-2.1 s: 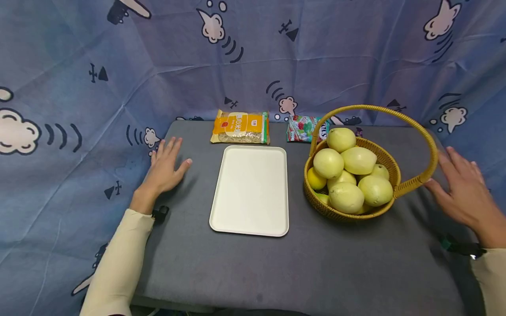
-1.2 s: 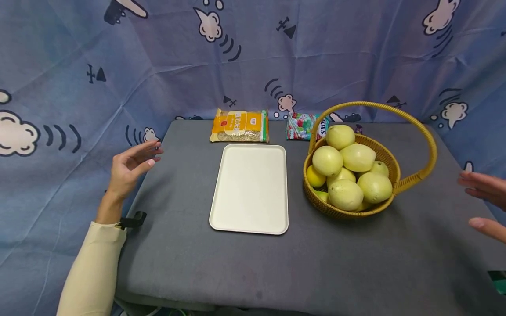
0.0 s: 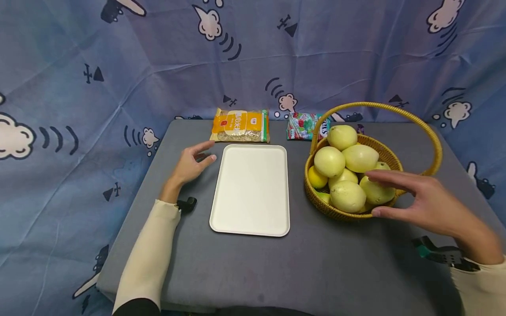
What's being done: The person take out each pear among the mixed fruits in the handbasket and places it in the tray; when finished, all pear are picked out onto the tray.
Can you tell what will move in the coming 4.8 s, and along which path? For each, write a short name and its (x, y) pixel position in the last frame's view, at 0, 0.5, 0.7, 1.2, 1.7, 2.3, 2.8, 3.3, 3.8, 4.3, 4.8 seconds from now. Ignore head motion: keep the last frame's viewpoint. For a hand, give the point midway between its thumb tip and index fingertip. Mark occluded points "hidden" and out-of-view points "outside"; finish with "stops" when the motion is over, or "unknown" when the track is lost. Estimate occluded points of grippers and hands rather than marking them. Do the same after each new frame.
pale green pear: (348, 197) (348, 197) (348, 197) (345, 194) (344, 194) (335, 180) (308, 164) (284, 151) (260, 138) (240, 134) (234, 141)
left hand: (224, 150) (233, 151) (234, 153) (235, 155) unknown
right hand: (376, 195) (363, 199) (359, 200) (351, 196) (350, 194) (341, 180) (316, 165) (293, 149) (270, 136) (249, 131) (242, 138)

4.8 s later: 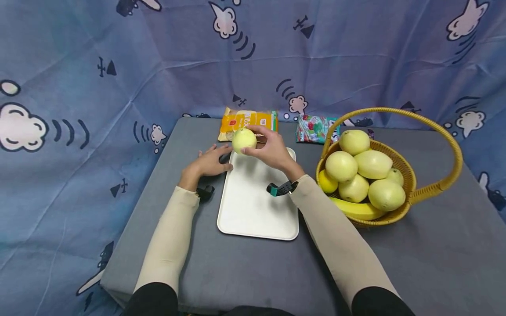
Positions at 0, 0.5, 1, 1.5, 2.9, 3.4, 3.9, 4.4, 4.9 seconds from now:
right hand: (253, 139) (253, 147) (251, 148) (252, 148) (349, 172) (347, 173) (340, 172) (340, 167) (339, 162)

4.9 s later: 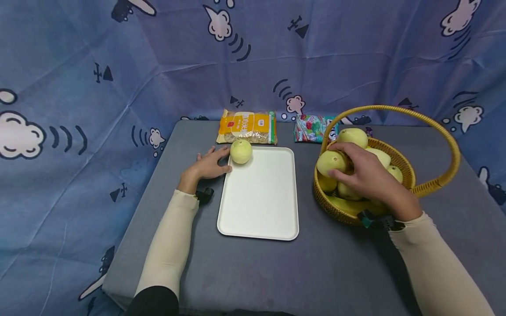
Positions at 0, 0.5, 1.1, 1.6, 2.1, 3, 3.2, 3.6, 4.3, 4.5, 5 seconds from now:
pale green pear: (331, 164) (330, 166) (307, 159) (277, 150) (263, 145) (265, 149) stops
right hand: (337, 161) (335, 164) (312, 157) (283, 149) (270, 142) (272, 146) (272, 147) (271, 148) (271, 148) (273, 147) (287, 154)

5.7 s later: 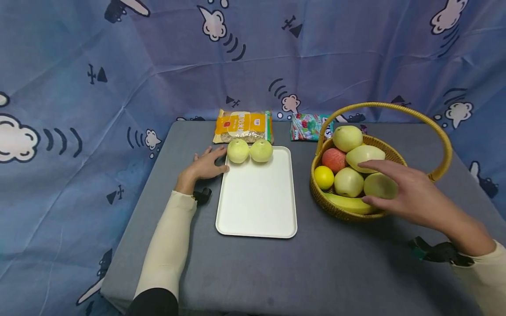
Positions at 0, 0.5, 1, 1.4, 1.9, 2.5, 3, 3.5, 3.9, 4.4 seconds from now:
pale green pear: (380, 187) (380, 188) (376, 191) (373, 193) (372, 194) (360, 185) (329, 178) (299, 172) (275, 169) (254, 168)
right hand: (368, 183) (379, 193) (374, 189) (371, 193) (372, 194) (363, 185) (334, 178) (304, 172) (281, 168) (259, 167)

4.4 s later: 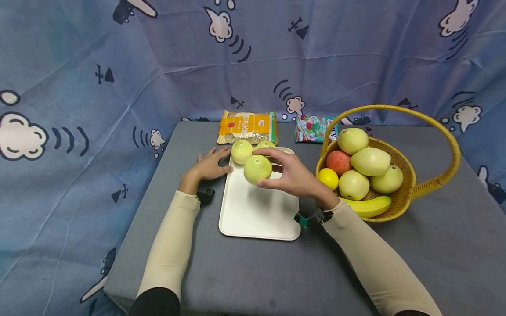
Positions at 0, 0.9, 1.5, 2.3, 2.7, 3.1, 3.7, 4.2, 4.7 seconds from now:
pale green pear: (258, 169) (242, 172) stops
right hand: (263, 169) (249, 171) (247, 170) (287, 166) (332, 155) (361, 156) (371, 161) (371, 161) (367, 162)

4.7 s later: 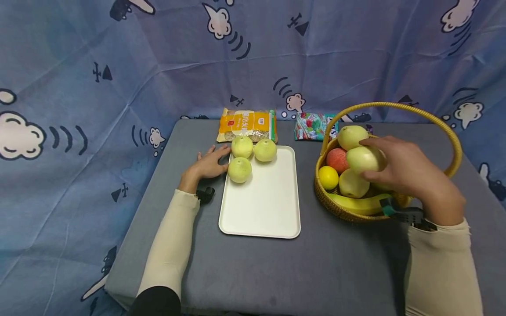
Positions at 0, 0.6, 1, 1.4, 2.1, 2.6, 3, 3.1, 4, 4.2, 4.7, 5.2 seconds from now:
oblong pale green pear: (364, 161) (329, 154) (308, 156) (297, 156) (281, 160) (274, 164) (269, 167) stops
right hand: (367, 160) (331, 155) (313, 156) (302, 156) (286, 160) (280, 164) (275, 166) (274, 166) (272, 167) (272, 166) (273, 166) (290, 163)

